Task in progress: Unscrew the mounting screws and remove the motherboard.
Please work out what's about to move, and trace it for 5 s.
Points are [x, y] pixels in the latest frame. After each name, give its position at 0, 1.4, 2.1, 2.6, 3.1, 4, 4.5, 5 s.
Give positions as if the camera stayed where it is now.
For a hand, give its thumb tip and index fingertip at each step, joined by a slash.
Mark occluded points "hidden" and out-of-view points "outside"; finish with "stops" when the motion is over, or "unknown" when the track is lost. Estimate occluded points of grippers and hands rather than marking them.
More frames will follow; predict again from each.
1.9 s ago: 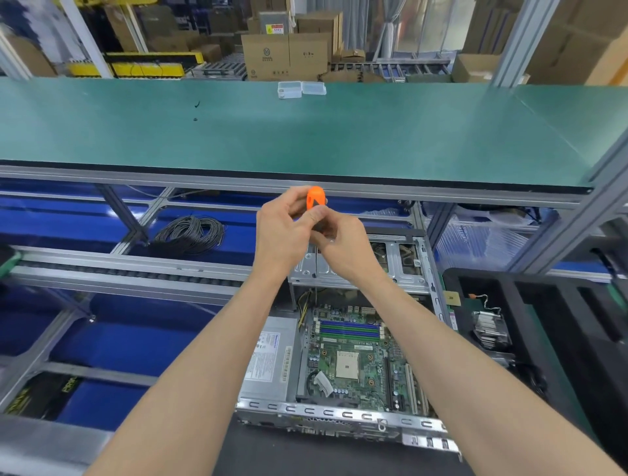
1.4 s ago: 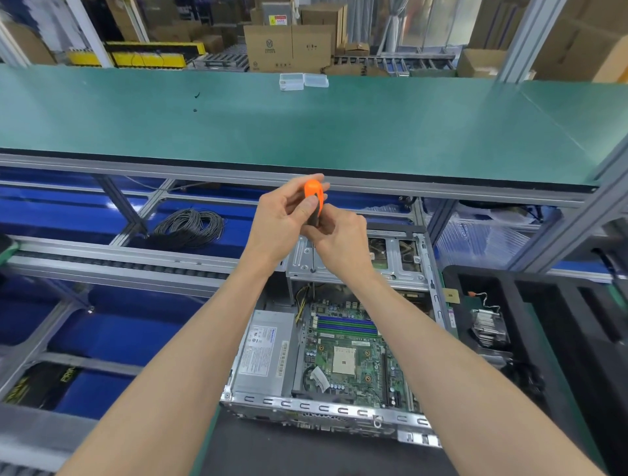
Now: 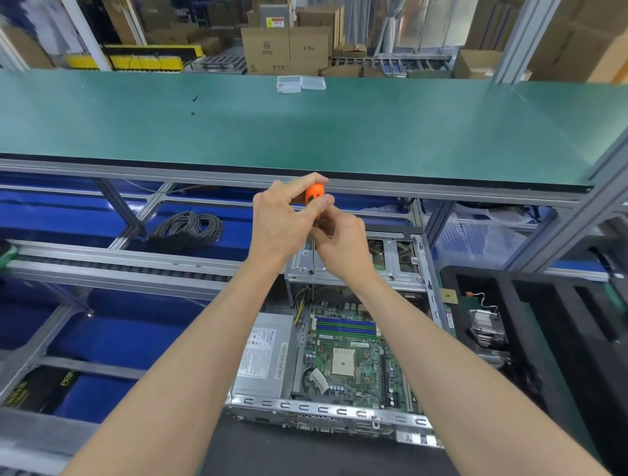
orange and grey screwdriver: [315, 197] [314, 210] [311, 207] [311, 209] [310, 207] [312, 197] stops
left hand: [327, 195]/[329, 180] [310, 195]/[321, 182] [322, 194]/[322, 179] [315, 196]/[322, 178] [307, 196]/[321, 175] [335, 197]/[328, 181] stops
right hand: [308, 226]/[310, 223] [314, 232]/[307, 222] [297, 225]/[310, 213] [301, 226]/[306, 217] [310, 228]/[302, 219] [301, 223]/[306, 214] [293, 224]/[308, 225] [297, 235]/[306, 230]

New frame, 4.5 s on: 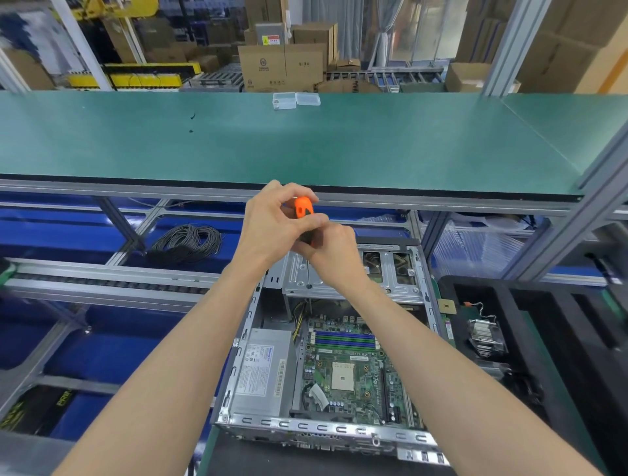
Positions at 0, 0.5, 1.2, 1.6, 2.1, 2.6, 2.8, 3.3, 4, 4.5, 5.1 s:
orange and grey screwdriver: [304, 211] [306, 214] [307, 233] [301, 220] [305, 215] [305, 216] [309, 212] [328, 158] [340, 261] [325, 261] [311, 267]
left hand: [326, 215]/[319, 201] [328, 213]/[323, 198] [300, 315]/[312, 319] [294, 324]/[309, 320] [306, 338]/[316, 313] [312, 329]/[307, 331] [313, 323]/[318, 321] [282, 301]/[282, 296] [328, 318]/[329, 307] [317, 319]/[316, 317] [308, 321]/[305, 325]
right hand: [289, 239]/[304, 241] [294, 250]/[302, 245] [311, 272]/[314, 281] [307, 264]/[311, 271] [306, 262]/[311, 269] [308, 262]/[314, 269] [308, 258]/[312, 265] [323, 225]/[323, 233] [322, 301]/[323, 309] [315, 299]/[318, 306] [304, 304]/[312, 309]

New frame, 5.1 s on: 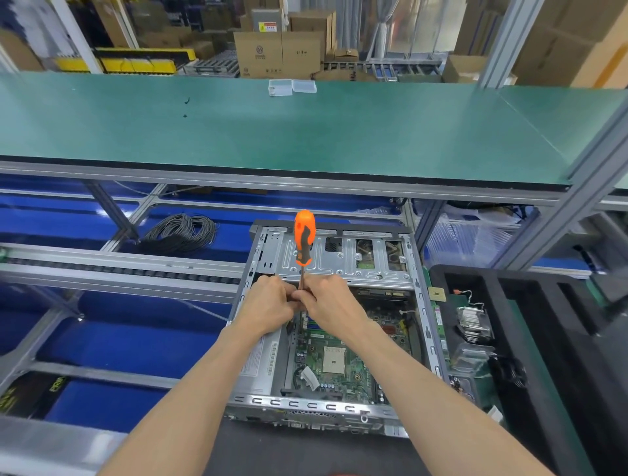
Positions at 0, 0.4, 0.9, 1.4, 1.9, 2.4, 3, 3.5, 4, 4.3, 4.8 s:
orange and grey screwdriver: [304, 251] [304, 248] [292, 243] [294, 244] [294, 242] [298, 253] [300, 262] [306, 260] [306, 263] [302, 252] [306, 257]
left hand: [300, 304]/[297, 307] [297, 304]/[291, 316] [302, 300]/[305, 303] [307, 299]/[305, 304] [307, 301]/[304, 305] [309, 303]/[303, 309] [311, 302]/[303, 308] [314, 303]/[306, 308] stops
right hand: [297, 286]/[304, 291] [296, 277]/[301, 266] [278, 221]/[278, 211] [291, 230]/[293, 221] [299, 245]/[281, 237] [300, 251]/[286, 250] [272, 233]/[298, 232] [286, 231]/[304, 231] [286, 225]/[302, 230] [286, 244]/[297, 234] [289, 241]/[305, 232]

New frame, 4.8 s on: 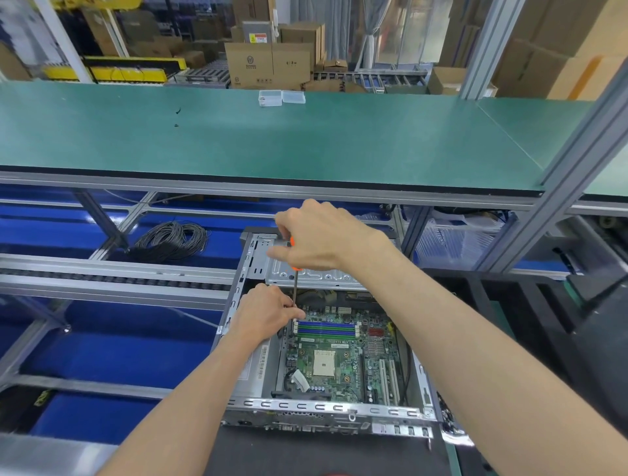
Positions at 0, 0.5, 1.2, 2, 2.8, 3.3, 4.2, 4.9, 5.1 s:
orange and grey screwdriver: [294, 261] [295, 259] [290, 267] [287, 260] [281, 254] [306, 250] [381, 227] [393, 236] [389, 245]
left hand: [306, 308]/[296, 310] [307, 309]/[294, 313] [304, 311]/[294, 314] [297, 314]/[295, 317] [294, 314]/[290, 321] [279, 311]/[279, 319] [341, 336]/[327, 322] [336, 308]/[344, 318] [369, 315]/[370, 310]
right hand: [278, 246]/[293, 237] [280, 250]/[292, 243] [275, 241]/[281, 233] [266, 250]/[284, 238] [279, 262]/[274, 244] [293, 288]/[294, 301] [356, 276]/[354, 291] [373, 279]/[375, 296] [374, 285]/[377, 299]

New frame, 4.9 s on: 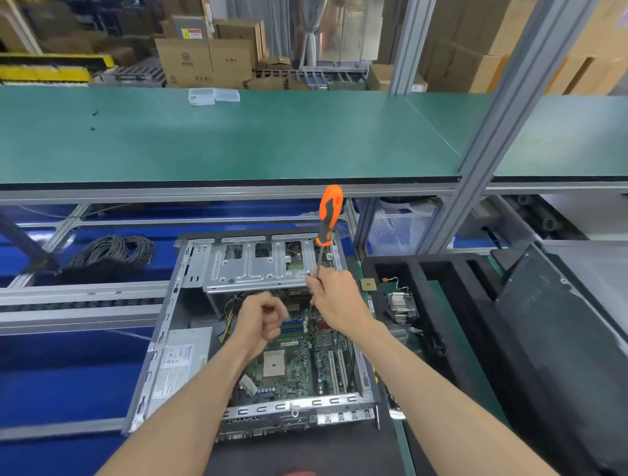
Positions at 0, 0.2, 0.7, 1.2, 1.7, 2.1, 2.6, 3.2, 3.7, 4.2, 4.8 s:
orange and grey screwdriver: [326, 230] [323, 238] [325, 243] [325, 244] [319, 251] [324, 251] [307, 261] [322, 258] [318, 254] [310, 253] [312, 263]
left hand: [277, 307]/[284, 316] [311, 309]/[312, 305] [317, 310]/[320, 308] [316, 309]/[319, 306] [312, 313]/[316, 313] [315, 315]/[315, 313] [311, 315]/[311, 315] [315, 313]/[314, 314] [314, 312]/[313, 316] [315, 313]/[311, 317] [320, 315]/[305, 326]
right hand: [309, 274]/[314, 290] [311, 279]/[316, 293] [312, 284]/[317, 296] [313, 285]/[316, 296] [304, 291]/[310, 298] [304, 242]/[320, 239] [290, 220]/[301, 218] [313, 192]/[323, 228] [309, 192]/[310, 222] [286, 214]/[310, 219] [293, 227]/[307, 223]

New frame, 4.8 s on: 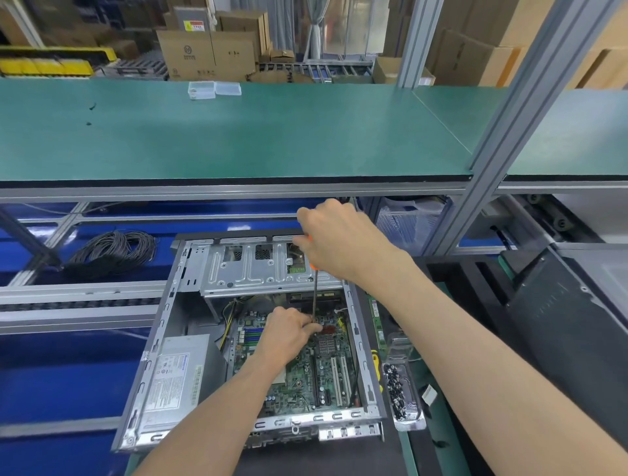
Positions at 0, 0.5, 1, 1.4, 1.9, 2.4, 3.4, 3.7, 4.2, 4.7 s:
left hand: [322, 321]/[307, 332] [318, 322]/[311, 333] [312, 312]/[321, 313] [314, 313]/[319, 319] [312, 317]/[314, 324] [312, 319]/[314, 325] [317, 320]/[312, 323] [316, 322]/[311, 325] [316, 325]/[311, 325] [306, 337]/[304, 333]
right hand: [294, 230]/[310, 226] [298, 234]/[309, 229] [315, 245]/[309, 243] [312, 241]/[314, 237] [319, 257]/[299, 251] [310, 261]/[299, 251] [294, 237]/[318, 233] [314, 261]/[297, 251] [292, 252]/[305, 240] [300, 239]/[319, 234]

